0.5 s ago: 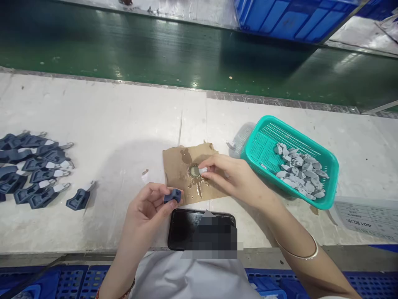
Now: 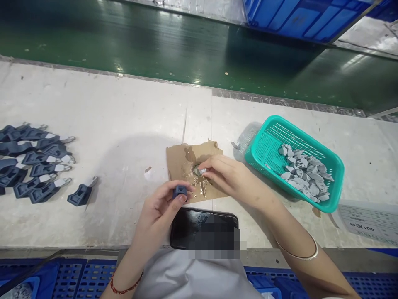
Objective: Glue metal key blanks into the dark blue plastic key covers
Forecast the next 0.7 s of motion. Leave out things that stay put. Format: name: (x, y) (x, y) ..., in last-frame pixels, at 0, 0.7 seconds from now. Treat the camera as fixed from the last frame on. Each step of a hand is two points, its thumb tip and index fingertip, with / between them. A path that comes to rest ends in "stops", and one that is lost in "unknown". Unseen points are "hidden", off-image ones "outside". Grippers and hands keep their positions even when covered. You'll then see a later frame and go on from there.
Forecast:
small light grey key blank: (203, 170) (194, 192)
right hand: (204, 173)/(200, 174) (197, 194)/(194, 192)

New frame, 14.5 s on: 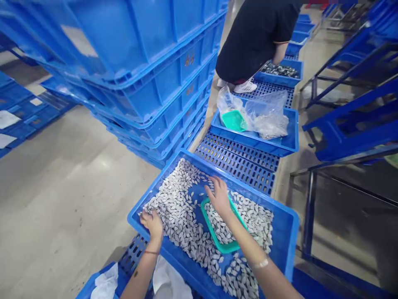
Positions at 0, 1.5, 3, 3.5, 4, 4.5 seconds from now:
green plastic basket of grey pieces: (224, 223) (224, 223) (224, 223) (224, 223) (224, 215) hidden
handful of light grey pieces: hidden hidden (194, 236) (228, 211) hidden hidden
right hand: (206, 186)/(208, 179) (231, 210)/(225, 201) (200, 226)/(195, 220) (232, 216)/(232, 205) (239, 207)/(239, 203) unknown

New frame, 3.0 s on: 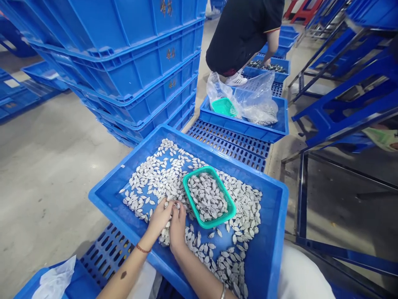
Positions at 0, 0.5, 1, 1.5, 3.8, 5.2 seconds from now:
handful of light grey pieces: (170, 219) (210, 187) hidden hidden hidden hidden
left hand: (175, 201)/(172, 198) (208, 175)/(206, 171) (193, 182)/(190, 182) unknown
right hand: (177, 206)/(173, 203) (213, 191)/(215, 183) (223, 185)/(224, 182) unknown

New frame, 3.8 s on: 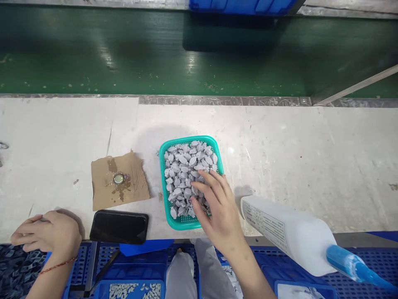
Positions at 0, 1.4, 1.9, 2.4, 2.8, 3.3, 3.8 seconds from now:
green plastic basket of grey pieces: (191, 181) (191, 181) (193, 192) (192, 191) (196, 191) (203, 184) (203, 184)
black smartphone: (119, 227) (119, 227) (119, 227) (119, 227) (119, 227) (119, 227) (127, 223)
right hand: (196, 193)/(191, 180) (197, 207)/(189, 194) (213, 228)/(228, 208) (211, 227)/(228, 204) (213, 225)/(231, 205) (184, 250)/(194, 245) (125, 234)/(125, 219)

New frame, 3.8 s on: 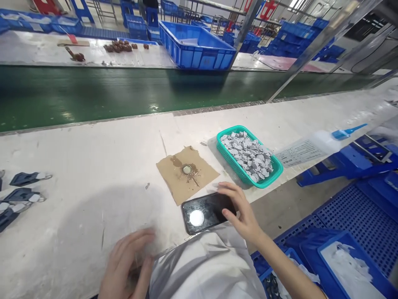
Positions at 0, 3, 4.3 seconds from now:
left hand: (146, 250)/(153, 236) outside outside

